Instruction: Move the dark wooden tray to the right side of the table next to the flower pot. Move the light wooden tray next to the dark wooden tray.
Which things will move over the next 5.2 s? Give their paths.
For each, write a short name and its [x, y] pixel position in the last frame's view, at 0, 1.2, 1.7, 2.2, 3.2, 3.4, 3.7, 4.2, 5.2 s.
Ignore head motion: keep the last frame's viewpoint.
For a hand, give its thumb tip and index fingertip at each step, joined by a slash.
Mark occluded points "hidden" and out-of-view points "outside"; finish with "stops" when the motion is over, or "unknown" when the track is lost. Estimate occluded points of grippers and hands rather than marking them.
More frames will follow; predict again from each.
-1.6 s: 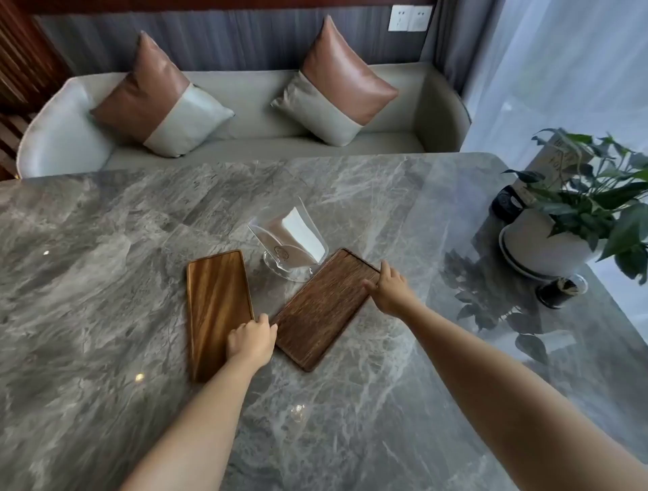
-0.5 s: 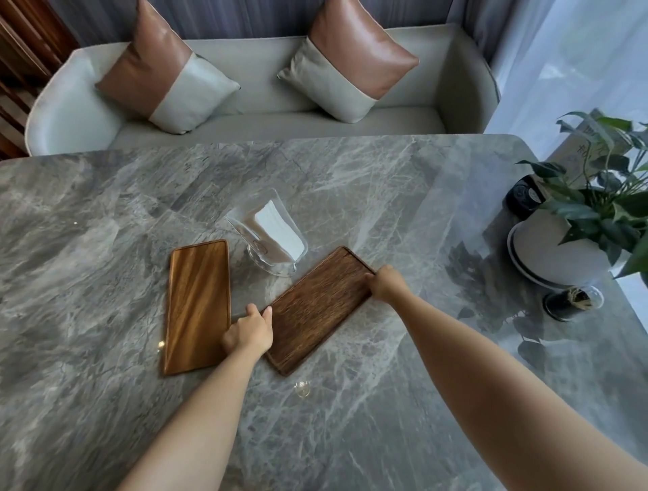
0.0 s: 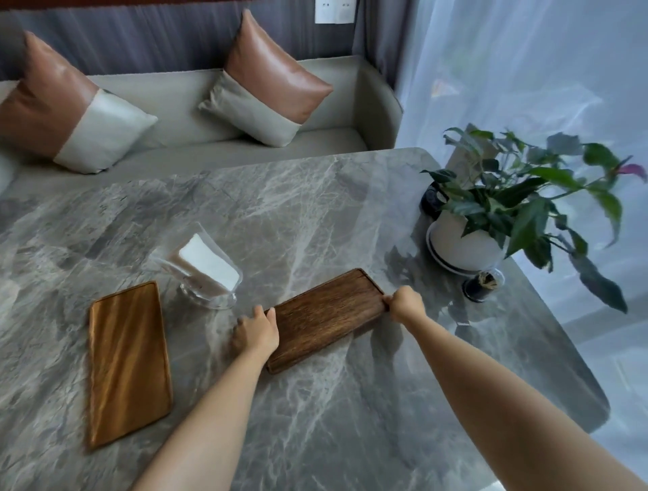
dark wooden tray: [321, 319] [413, 286] [415, 279] [419, 275] [416, 266] stops
light wooden tray: [129, 361] [129, 361] [129, 361] [129, 361] [129, 361] [129, 361] [129, 361] [129, 361] [107, 371]
left hand: [268, 308]/[255, 313] [394, 233]/[386, 223] [404, 226]/[399, 220] [408, 225]/[402, 220] [337, 178]/[323, 143] [262, 170]/[243, 130] [107, 210]/[78, 176] [78, 304]/[60, 286] [95, 302]/[86, 302]
right hand: [382, 296]/[396, 307] [434, 337]/[448, 343] [426, 326]/[433, 337] [427, 320]/[433, 332] [374, 208]/[412, 180] [290, 195]/[328, 158] [154, 243]/[187, 196] [138, 359]/[167, 326] [173, 389]/[167, 409]

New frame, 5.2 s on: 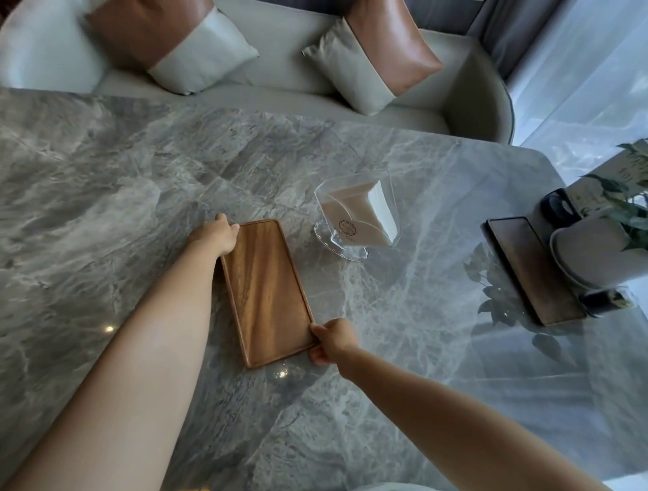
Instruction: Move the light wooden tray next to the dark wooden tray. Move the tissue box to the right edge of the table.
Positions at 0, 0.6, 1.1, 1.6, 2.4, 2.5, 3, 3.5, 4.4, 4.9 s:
light wooden tray: [266, 292] [329, 202] [512, 215] [505, 269] [497, 273] stops
clear tissue holder with tissues: [356, 217] [356, 217] [356, 217] [356, 217] [356, 217] [356, 217] [356, 217] [356, 217] [357, 220] [452, 210]
left hand: [233, 222]/[217, 220] [265, 106]/[235, 102] [457, 135]/[426, 132] [462, 209]/[436, 199] [456, 222]/[434, 210] [455, 223]/[434, 209] [468, 214]/[448, 199] [437, 134]/[421, 91] [336, 222]/[342, 186] [430, 214]/[431, 181]
right hand: [312, 323]/[313, 340] [383, 238]/[381, 255] [549, 253]/[556, 269] [538, 305]/[553, 318] [536, 303]/[547, 319] [536, 303]/[544, 318] [530, 286]/[540, 289] [453, 203]/[498, 161] [370, 246]/[394, 197] [467, 242]/[493, 195]

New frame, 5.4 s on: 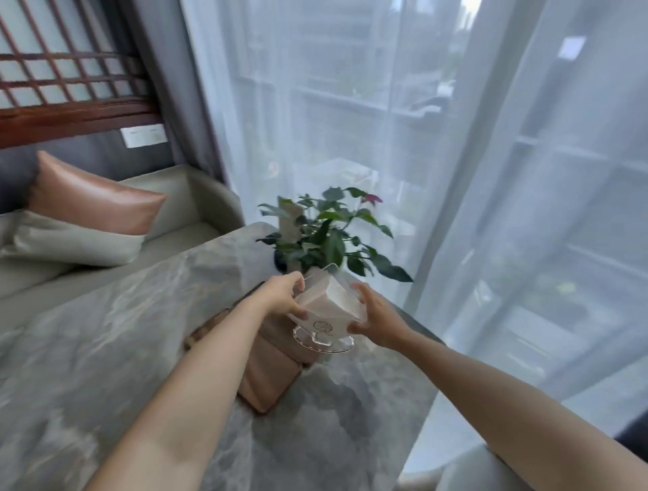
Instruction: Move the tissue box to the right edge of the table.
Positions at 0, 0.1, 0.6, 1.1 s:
clear tissue holder with tissues: [327, 309] [357, 310] [419, 313] [427, 314]
left hand: [309, 319]/[301, 293] [340, 317]/[331, 292] [403, 314]/[395, 288] [414, 315]/[406, 286]
right hand: [345, 327]/[350, 284] [375, 328]/[379, 289] [437, 333]/[441, 300] [446, 335]/[450, 303]

